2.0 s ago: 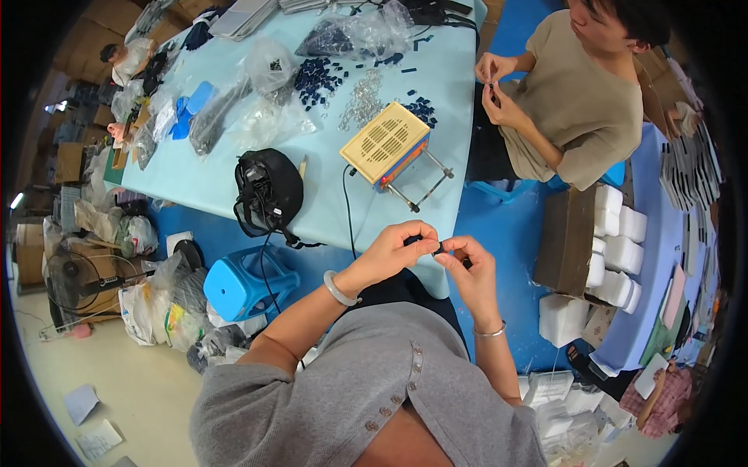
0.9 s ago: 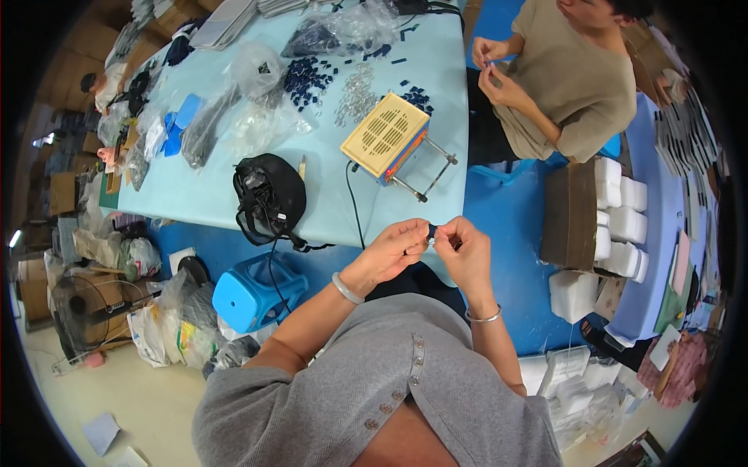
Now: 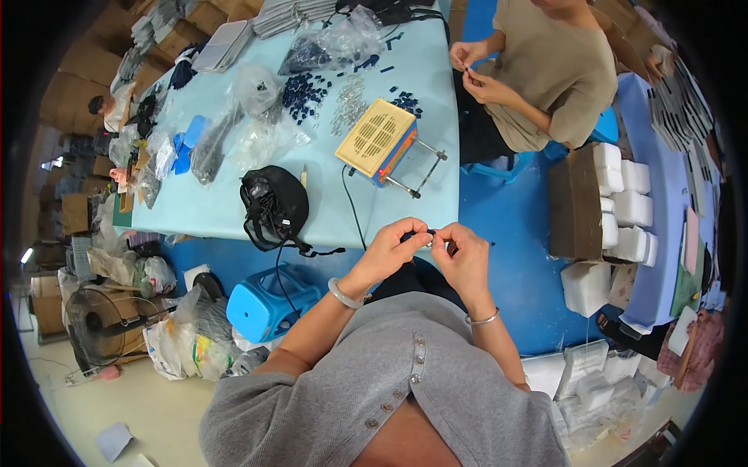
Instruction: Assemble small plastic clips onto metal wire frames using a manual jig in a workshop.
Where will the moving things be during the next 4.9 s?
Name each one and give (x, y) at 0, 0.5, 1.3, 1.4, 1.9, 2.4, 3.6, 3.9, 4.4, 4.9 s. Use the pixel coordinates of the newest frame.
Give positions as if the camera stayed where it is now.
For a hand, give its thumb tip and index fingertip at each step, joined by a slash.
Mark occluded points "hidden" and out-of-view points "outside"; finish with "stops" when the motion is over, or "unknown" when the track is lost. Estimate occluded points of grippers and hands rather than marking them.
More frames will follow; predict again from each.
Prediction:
navy ribbon strip: (430, 232) (470, 230) (464, 222) (455, 220) (438, 223) (433, 227) (437, 220) (440, 225) stops
small metal ring: (429, 244) (468, 240) hidden hidden hidden hidden hidden hidden hidden hidden
left hand: (429, 235)/(427, 239) (465, 226)/(467, 231) (457, 226)/(461, 218) (449, 224)/(451, 217) (430, 225)/(426, 220) (427, 227)/(423, 223) (430, 219)/(431, 212) (430, 225)/(434, 218) (432, 229)/(435, 222) (429, 232)/(435, 224)
right hand: (435, 237)/(440, 238) (476, 237)/(476, 232) (467, 230)/(471, 226) (458, 228)/(461, 223) (443, 226)/(446, 228) (439, 228)/(437, 231) (442, 228)/(448, 226) (437, 232)/(446, 230) (438, 237)/(446, 237) (438, 237)/(447, 236)

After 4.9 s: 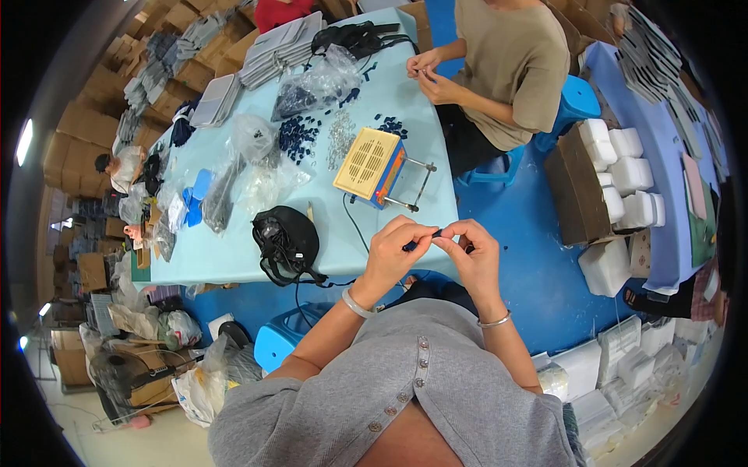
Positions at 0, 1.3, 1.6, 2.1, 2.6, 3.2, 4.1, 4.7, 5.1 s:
navy ribbon strip: (437, 233) (406, 251) (405, 236) (406, 231) (410, 227) (402, 232) (406, 235) (407, 231) (434, 205)
left hand: (428, 237)/(432, 228) (346, 216)/(347, 211) (348, 220)/(347, 212) (403, 253)/(397, 240) (388, 243)/(384, 232) (390, 234)/(396, 223) (396, 240)/(396, 234) (400, 237)/(399, 233) (395, 242)/(396, 236)
right hand: (437, 240)/(445, 237) (411, 250)/(411, 253) (410, 236)/(407, 236) (411, 229)/(407, 231) (416, 226)/(413, 226) (407, 232)/(405, 229) (407, 239)/(408, 235) (408, 234)/(410, 232) (438, 207)/(439, 202)

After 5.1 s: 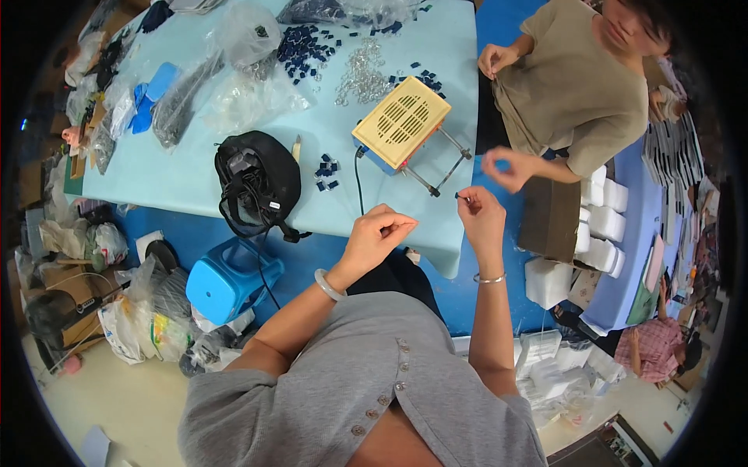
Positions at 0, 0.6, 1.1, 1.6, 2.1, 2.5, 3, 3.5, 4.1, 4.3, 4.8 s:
navy ribbon strip: (458, 196) (450, 187) (455, 181) (455, 181) (454, 179) (454, 180) (453, 179) (441, 190) (418, 220) (418, 231) (425, 227)
small metal ring: hidden hidden hidden hidden hidden hidden hidden (437, 197) (417, 227) (417, 238) (426, 244)
left hand: (410, 227)/(413, 220) (395, 228)/(396, 224) (387, 227)/(389, 222) (385, 224)/(387, 219) (383, 225)/(386, 219) (385, 225)/(388, 219) (385, 225)/(388, 220) (397, 215)/(400, 206) (409, 220)/(413, 213) (413, 231)/(414, 226) (419, 227)/(419, 227)
right hand: (461, 200)/(464, 196) (457, 189)/(456, 185) (457, 182)/(458, 175) (458, 183)/(460, 176) (458, 182)/(459, 176) (457, 182)/(459, 177) (456, 182)/(458, 176) (444, 193)/(444, 187) (422, 221)/(426, 218) (422, 231)/(425, 227) (425, 237)/(434, 231)

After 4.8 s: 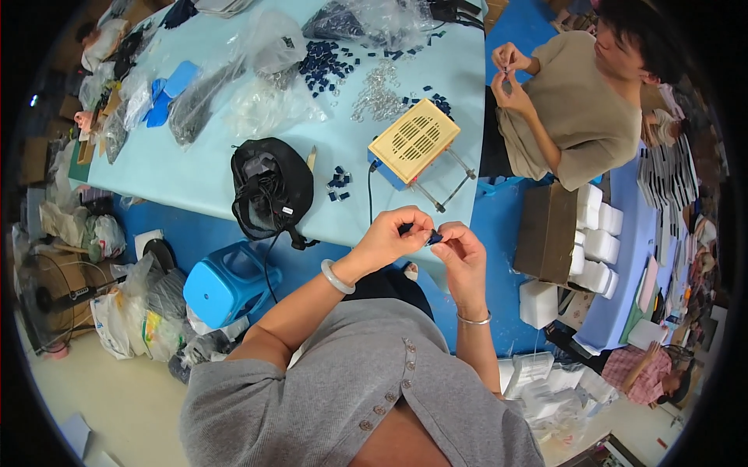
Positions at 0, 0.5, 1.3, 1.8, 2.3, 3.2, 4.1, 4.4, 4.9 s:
navy ribbon strip: (434, 237) (447, 255) (454, 214) (435, 189) (430, 190) (402, 174) (441, 219) (442, 224) (447, 216)
small metal ring: (435, 252) (445, 259) (455, 223) (431, 195) (425, 201) (444, 215) (459, 212) (453, 215) (454, 206)
left hand: (427, 237)/(428, 236) (441, 253)/(439, 253) (433, 216)/(437, 219) (424, 181)/(430, 184) (423, 191)/(425, 187) (397, 171)/(403, 173) (434, 219)/(439, 212) (438, 221)/(441, 219) (443, 215)/(436, 203)
right hand: (434, 245)/(442, 240) (451, 255)/(451, 253) (468, 211)/(469, 208) (442, 186)/(456, 183) (429, 200)/(446, 190) (451, 216)/(450, 208) (466, 218)/(476, 193) (460, 220)/(465, 193) (453, 219)/(463, 187)

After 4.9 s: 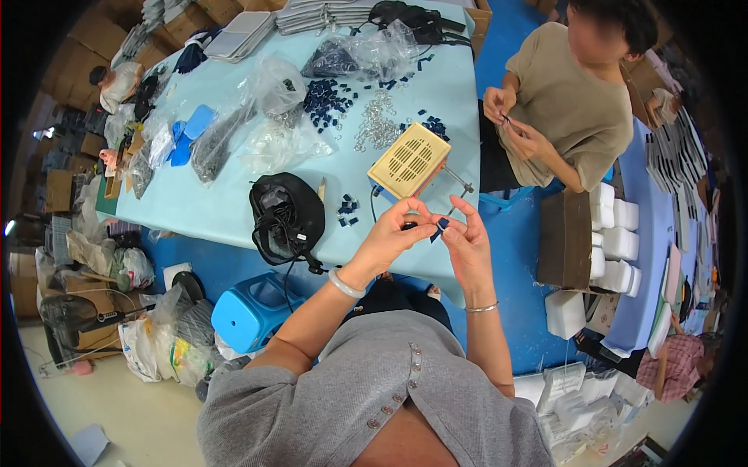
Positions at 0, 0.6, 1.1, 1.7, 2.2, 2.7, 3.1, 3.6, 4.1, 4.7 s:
left hand: (434, 227)/(428, 217) (432, 225)/(429, 213) (432, 221)/(435, 215) (434, 226)/(433, 212) (431, 218)/(437, 213) (435, 223)/(436, 212) (437, 226)/(438, 216) (433, 223)/(434, 218) (436, 224)/(438, 216) (441, 228)/(442, 223)
right hand: (445, 230)/(453, 200) (440, 228)/(448, 209) (447, 228)/(447, 223) (447, 230)/(452, 222) (450, 229)/(456, 218) (450, 227)/(450, 214) (448, 229)/(449, 221) (450, 230)/(447, 223) (450, 231)/(451, 230) (453, 234)/(456, 230)

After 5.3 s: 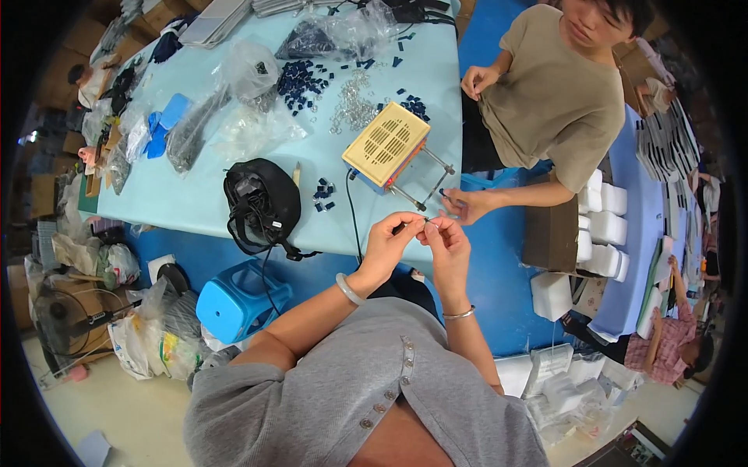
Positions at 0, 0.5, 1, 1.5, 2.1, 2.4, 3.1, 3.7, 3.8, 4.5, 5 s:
navy ribbon strip: (427, 221) (418, 225) (433, 210) (444, 198) hidden hidden hidden (407, 193) stops
left hand: (420, 223)/(423, 220) (409, 225)/(412, 225) (395, 219)/(402, 217) (377, 221)/(387, 222) (375, 225)/(385, 225) (375, 224)/(384, 224) (377, 222)/(386, 222) (397, 196)/(398, 189) (398, 195)/(398, 188) (392, 193)/(393, 191) (386, 186)/(391, 189)
right hand: (428, 225)/(428, 224) (419, 227)/(420, 227) (432, 215)/(434, 215) (443, 202)/(448, 197) (447, 198)/(449, 197) (445, 197)/(447, 195) (445, 198)/(447, 196) (411, 192)/(410, 195) stops

